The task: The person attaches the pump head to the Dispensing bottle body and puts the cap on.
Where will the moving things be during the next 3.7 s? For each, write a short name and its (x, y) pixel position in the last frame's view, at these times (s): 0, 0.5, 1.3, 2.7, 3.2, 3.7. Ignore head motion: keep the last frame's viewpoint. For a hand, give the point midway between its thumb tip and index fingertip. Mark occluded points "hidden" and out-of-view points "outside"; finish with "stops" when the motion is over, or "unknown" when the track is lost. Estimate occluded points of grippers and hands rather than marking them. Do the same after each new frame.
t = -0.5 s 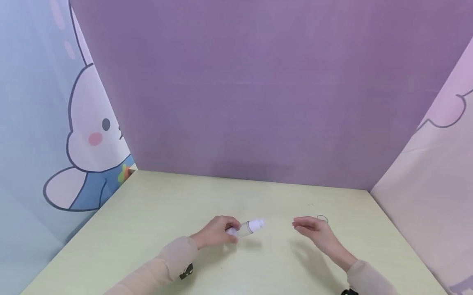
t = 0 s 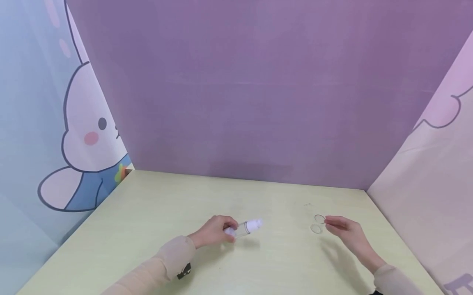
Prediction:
small clear bottle with white pump head: (245, 228) (244, 227) (244, 227) (248, 215) (252, 214) (256, 211)
clear plastic cap: (318, 224) (318, 224) (317, 224) (299, 208) (287, 199) (272, 192)
left hand: (235, 234) (235, 234) (235, 234) (243, 224) (247, 225) (251, 223)
right hand: (325, 221) (330, 221) (314, 219) (296, 204) (285, 192) (272, 185)

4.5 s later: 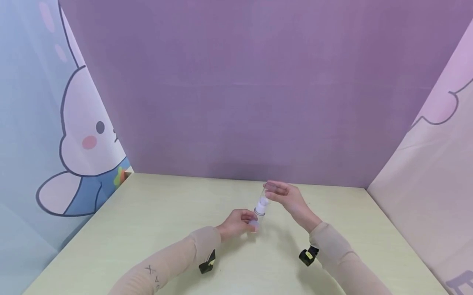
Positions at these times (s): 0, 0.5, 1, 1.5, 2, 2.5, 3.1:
right hand: (264, 189) (261, 193) (259, 195) (260, 196) (260, 199) stops

